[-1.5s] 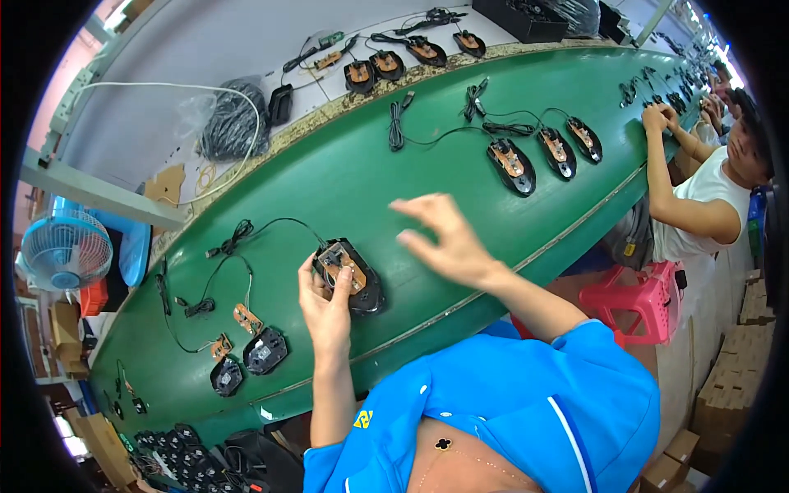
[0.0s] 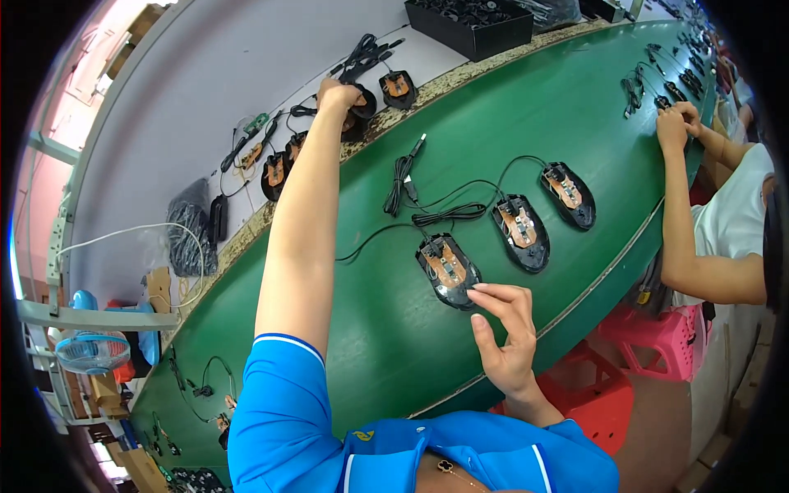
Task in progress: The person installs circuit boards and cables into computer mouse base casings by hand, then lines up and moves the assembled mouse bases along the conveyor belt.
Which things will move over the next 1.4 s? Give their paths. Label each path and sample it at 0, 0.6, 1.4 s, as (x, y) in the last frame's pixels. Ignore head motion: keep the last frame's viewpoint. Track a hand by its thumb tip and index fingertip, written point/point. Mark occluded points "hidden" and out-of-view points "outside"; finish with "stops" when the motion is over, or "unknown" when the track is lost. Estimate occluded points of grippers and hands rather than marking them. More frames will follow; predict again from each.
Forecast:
black wired mouse base with copper circuit board: (357, 102) (372, 99) (378, 107)
left hand: (356, 98)/(346, 98) (374, 96)/(357, 97) (354, 168)/(349, 136)
right hand: (472, 321)/(468, 296) (467, 326)/(466, 301) (460, 281)/(463, 246)

